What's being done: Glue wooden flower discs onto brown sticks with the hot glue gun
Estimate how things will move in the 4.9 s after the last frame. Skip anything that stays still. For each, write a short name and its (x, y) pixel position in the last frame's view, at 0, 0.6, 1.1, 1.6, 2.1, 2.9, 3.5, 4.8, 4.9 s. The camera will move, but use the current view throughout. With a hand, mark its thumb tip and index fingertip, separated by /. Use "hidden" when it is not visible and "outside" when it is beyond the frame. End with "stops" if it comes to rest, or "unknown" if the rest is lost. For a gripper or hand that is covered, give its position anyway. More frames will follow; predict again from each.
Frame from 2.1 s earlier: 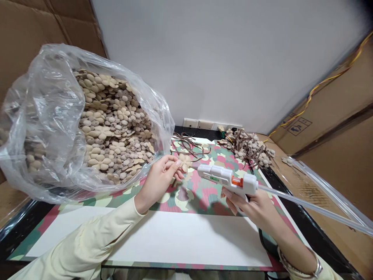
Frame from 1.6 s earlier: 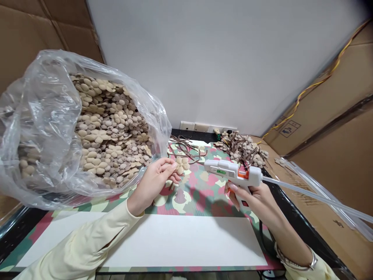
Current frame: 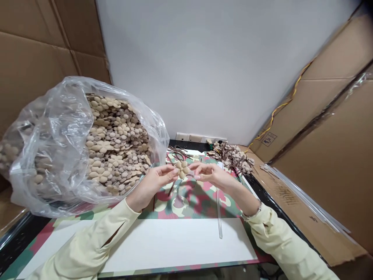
beige flower disc: (182, 169) (193, 181) (198, 187) (201, 197) (195, 184) (198, 195) (200, 203) (206, 199) (206, 200)
folded brown stick: hidden (191, 198) (189, 199) (194, 183) (195, 205) (193, 202) (190, 210) (196, 185) (195, 185)
left hand: (180, 171)/(182, 174) (190, 183)/(192, 188) (197, 187)/(199, 195) (198, 195)/(198, 201) (193, 184)/(193, 186) (195, 193)/(197, 201) (198, 200)/(197, 205) (204, 197)/(201, 204) (204, 198)/(201, 205)
right hand: (196, 177)/(196, 180) (192, 181)/(193, 177) (196, 181)/(196, 170) (197, 176)/(195, 178) (188, 190)/(195, 180) (196, 182)/(195, 184) (201, 192)/(193, 190) (194, 178)/(194, 183) (195, 179)/(193, 184)

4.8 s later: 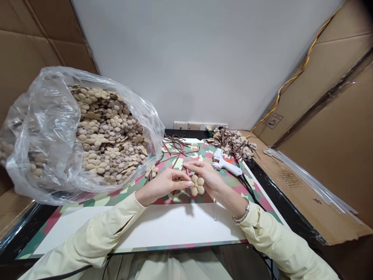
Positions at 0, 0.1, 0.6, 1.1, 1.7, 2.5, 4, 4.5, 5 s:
beige flower disc: (197, 185) (197, 186) (198, 189) (198, 189) (181, 163) (185, 167) (181, 170) (178, 167) (185, 173)
folded brown stick: (188, 173) (187, 172) (186, 172) (186, 170) (199, 175) (189, 180) (187, 182) (185, 180) (189, 186)
left hand: (194, 183)/(193, 190) (195, 185)/(193, 191) (197, 187)/(196, 192) (197, 187)/(197, 191) (179, 164)/(179, 169) (183, 171)/(186, 174) (182, 169)/(184, 170) (182, 169)/(183, 169) (184, 172)/(185, 171)
right hand: (185, 166)/(186, 170) (186, 167)/(185, 171) (186, 167)/(190, 173) (189, 163)/(187, 168) (199, 163)/(197, 163) (188, 169)/(189, 169) (190, 174)/(191, 168) (200, 165)/(198, 171) (185, 178)/(186, 183)

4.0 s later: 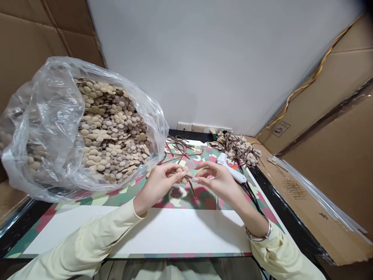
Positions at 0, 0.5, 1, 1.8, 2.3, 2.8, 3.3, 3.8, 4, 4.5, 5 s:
beige flower disc: (185, 173) (183, 171) (189, 177) (189, 179) (186, 173) (186, 182) (191, 173) (209, 159) (248, 139) (267, 119) hidden
folded brown stick: (191, 187) (189, 185) (193, 191) (193, 191) (190, 196) (187, 202) (190, 192) (200, 171) (242, 153) (260, 130) hidden
left hand: (187, 173)/(189, 174) (187, 173)/(187, 173) (189, 176)/(190, 175) (190, 177)/(191, 176) (188, 174)/(191, 176) (190, 176)/(188, 167) (197, 188)/(198, 179) (200, 199)/(200, 198) (195, 191)/(190, 197) (164, 159)/(158, 169) (146, 147)/(141, 153)
right hand: (194, 179)/(196, 172) (205, 170)/(202, 175) (190, 183)/(190, 188) (192, 181)/(189, 186) (185, 183)/(186, 181) (190, 176)/(187, 177) (197, 169)/(197, 171) (216, 157)/(212, 158) (249, 136)/(248, 139) (267, 114)/(264, 118) unknown

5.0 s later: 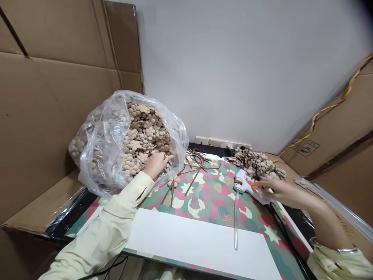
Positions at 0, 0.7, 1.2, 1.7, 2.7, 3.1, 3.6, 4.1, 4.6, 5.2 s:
white hot glue gun: (247, 185) (251, 173) (236, 181) (229, 183) (230, 184) (231, 184) (232, 186) (233, 187) (240, 190) (235, 188)
beige flower disc: hidden (169, 152) (198, 175) (198, 177) (198, 177) (199, 177) (198, 177) (197, 175) (196, 174) (198, 177)
left hand: (170, 156)/(164, 161) (171, 152)/(167, 159) (196, 176)/(196, 184) (197, 177)/(196, 186) (198, 178)/(198, 186) (197, 178)/(198, 186) (197, 177)/(198, 184) (196, 175)/(197, 183) (195, 173)/(194, 181) (198, 177)/(198, 187)

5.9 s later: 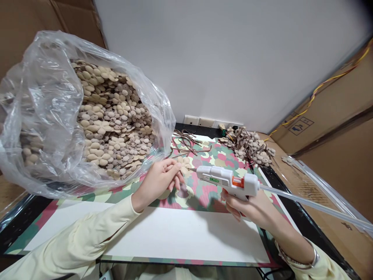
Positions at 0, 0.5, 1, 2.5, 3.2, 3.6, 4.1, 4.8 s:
white hot glue gun: (230, 180) (231, 176) (228, 160) (243, 166) stops
beige flower disc: (185, 165) (183, 163) (165, 142) (200, 167) (196, 169) (205, 180) (208, 192) (213, 194)
folded brown stick: hidden hidden hidden (211, 182) (205, 194) (194, 191) (197, 195) (202, 178)
left hand: (184, 164)/(182, 174) (180, 162)/(179, 174) (165, 144)/(169, 150) (198, 169)/(208, 169) (194, 170)/(195, 175) (204, 179)/(206, 189) (208, 189)/(211, 200) (211, 192)/(214, 203)
right hand: (225, 197)/(240, 214) (226, 192)/(240, 208) (227, 171)/(234, 164) (204, 168)/(199, 167) (200, 183)/(193, 180) (200, 173)/(199, 174) (209, 179)/(203, 182) (202, 172)/(201, 173)

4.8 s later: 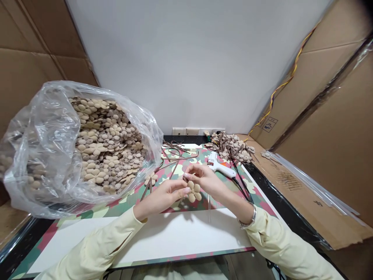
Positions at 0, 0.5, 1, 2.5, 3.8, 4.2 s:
beige flower disc: (194, 191) (193, 197) (193, 192) (194, 189) (183, 177) (183, 178)
folded brown stick: (186, 180) (187, 183) (186, 181) (186, 173) (193, 196) (194, 196)
left hand: (192, 189)/(197, 199) (192, 194)/(194, 205) (191, 190)/(194, 202) (191, 187)/(195, 195) (183, 179)/(183, 185) (183, 177)/(185, 183)
right hand: (185, 175)/(185, 176) (185, 179)/(186, 185) (186, 177)/(186, 181) (188, 173)/(189, 180) (185, 188)/(190, 183) (186, 187)/(187, 184)

